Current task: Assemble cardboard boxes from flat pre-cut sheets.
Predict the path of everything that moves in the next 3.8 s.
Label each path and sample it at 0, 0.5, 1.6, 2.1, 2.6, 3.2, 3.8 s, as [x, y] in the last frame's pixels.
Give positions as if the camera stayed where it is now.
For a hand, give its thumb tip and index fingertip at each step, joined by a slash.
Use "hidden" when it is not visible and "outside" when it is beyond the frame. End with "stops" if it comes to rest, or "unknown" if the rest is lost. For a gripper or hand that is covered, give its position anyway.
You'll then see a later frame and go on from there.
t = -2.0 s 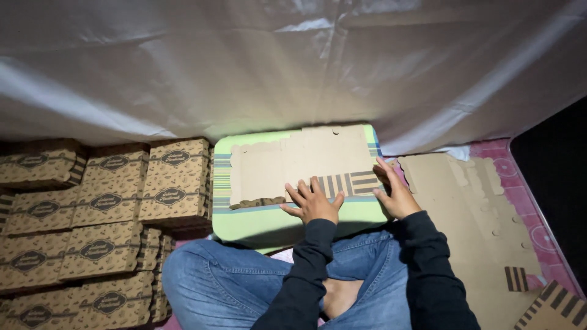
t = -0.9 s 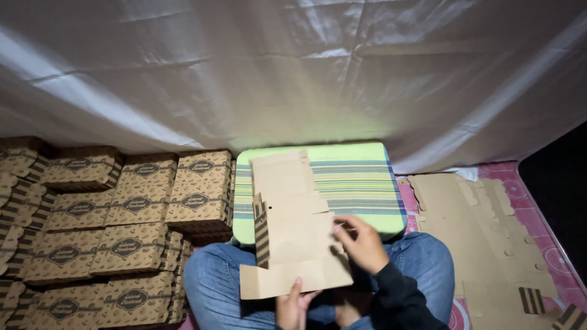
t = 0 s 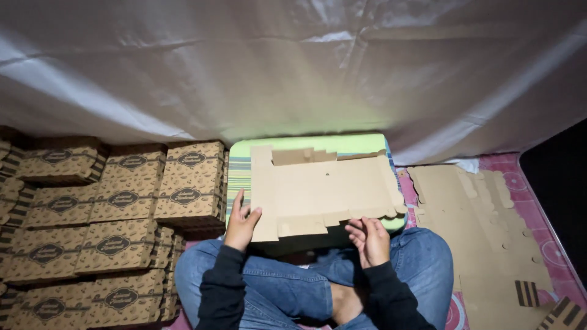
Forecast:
brown cardboard box blank: [323, 191] [328, 186] [324, 181] [325, 180] [326, 179] [326, 180] [321, 181]
left hand: [258, 213]/[241, 190] [272, 259]/[273, 250] [282, 236]/[281, 214] [279, 237]/[274, 213] [263, 237]/[253, 215] [326, 239]/[325, 215] [344, 240]/[347, 206]
right hand: [367, 220]/[364, 220] [313, 263]/[309, 252] [308, 225]/[304, 215] [336, 221]/[332, 205] [351, 220]/[349, 203] [361, 208]/[364, 195] [357, 207]/[378, 176]

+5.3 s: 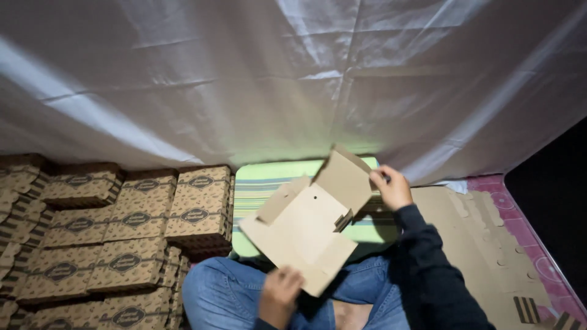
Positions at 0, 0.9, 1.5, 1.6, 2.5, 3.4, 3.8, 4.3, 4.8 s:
left hand: [296, 286]/[302, 281] [264, 275]/[238, 268] [289, 285]/[282, 271] [290, 277]/[283, 264] [280, 238]/[278, 234] [274, 254]/[270, 243] [283, 252]/[275, 241] [277, 252]/[279, 247] [287, 253]/[281, 240]
right hand: [374, 176]/[373, 173] [368, 264]/[370, 262] [351, 276]/[359, 268] [351, 271]/[359, 263] [347, 235]/[348, 231] [284, 253]/[285, 252] [286, 257]/[285, 253] [289, 260]/[288, 254] [301, 259]/[298, 251]

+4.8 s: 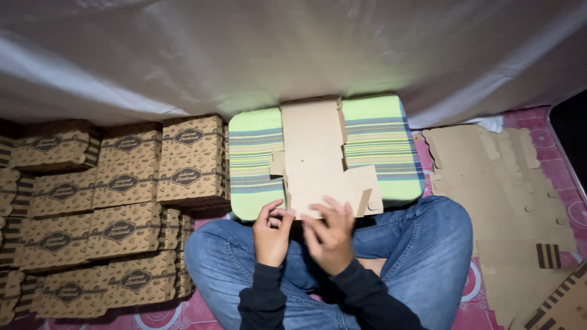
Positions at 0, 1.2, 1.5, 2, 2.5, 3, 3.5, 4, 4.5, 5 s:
brown cardboard box blank: [316, 163] [318, 165] [318, 166] [318, 165] [318, 165] [317, 165] [319, 160] [317, 160] [321, 162] [327, 169]
left hand: [291, 216]/[283, 202] [360, 221]/[353, 204] [360, 220]/[355, 205] [360, 219]/[357, 206] [360, 217]/[356, 204] [363, 220]/[361, 204] [298, 185]/[266, 162] [295, 186]/[292, 153] [301, 185]/[293, 150] [300, 168]/[303, 163]
right hand: [306, 226]/[302, 217] [357, 209]/[364, 197] [356, 207]/[363, 195] [357, 206]/[363, 195] [366, 203]/[363, 197] [361, 207]/[358, 202] [346, 168]/[357, 149] [342, 172]/[342, 144] [346, 164]/[353, 139] [353, 165]/[351, 158]

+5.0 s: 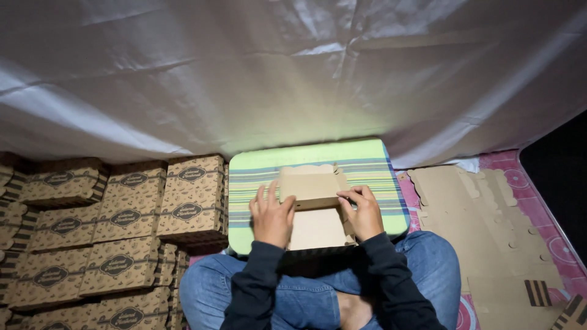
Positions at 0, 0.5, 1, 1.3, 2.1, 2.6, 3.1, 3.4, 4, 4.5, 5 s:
left hand: [292, 205]/[294, 201] [320, 202]/[318, 203] [293, 235]/[285, 204] [284, 234]/[286, 206] [280, 222]/[273, 209] [283, 218]/[278, 212] [280, 219]/[274, 210] [279, 216]/[274, 207] [279, 216]/[275, 212] [282, 219]/[274, 207] [282, 218]/[275, 205]
right hand: [340, 201]/[338, 196] [340, 204]/[338, 199] [332, 204]/[334, 199] [285, 219]/[288, 215] [290, 220]/[288, 219] [286, 223]/[286, 215] stops

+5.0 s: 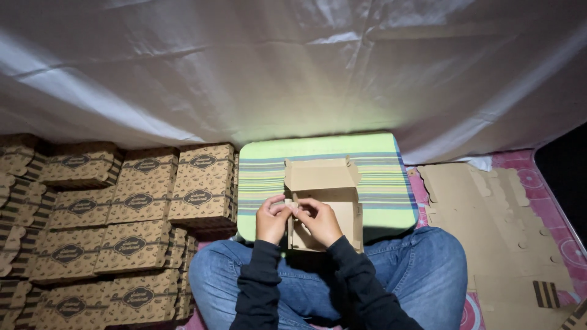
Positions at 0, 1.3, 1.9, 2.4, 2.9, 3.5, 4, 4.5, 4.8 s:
left hand: [291, 208]/[284, 196] [294, 204]/[286, 197] [295, 209]/[289, 195] [292, 207]/[288, 198] [291, 209]/[286, 200] [292, 208]/[291, 200] [296, 214]/[290, 198] [294, 218]/[289, 198] [293, 213]/[293, 206]

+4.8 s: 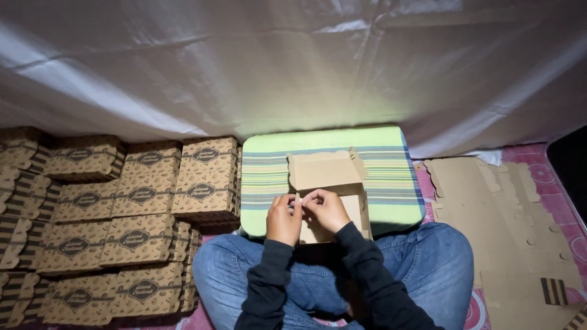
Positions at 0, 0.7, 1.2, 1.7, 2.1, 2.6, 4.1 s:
left hand: [297, 207]/[297, 200] [294, 202]/[294, 195] [300, 200]/[297, 196] [300, 202]/[289, 191] [357, 196]/[354, 190] [352, 200]/[354, 193] [361, 207]/[361, 196]
right hand: [306, 204]/[304, 203] [337, 197]/[336, 196] [304, 199]/[304, 201] [365, 200]/[369, 194] [368, 210]/[369, 193] [363, 202]/[368, 190] [367, 198]/[366, 191]

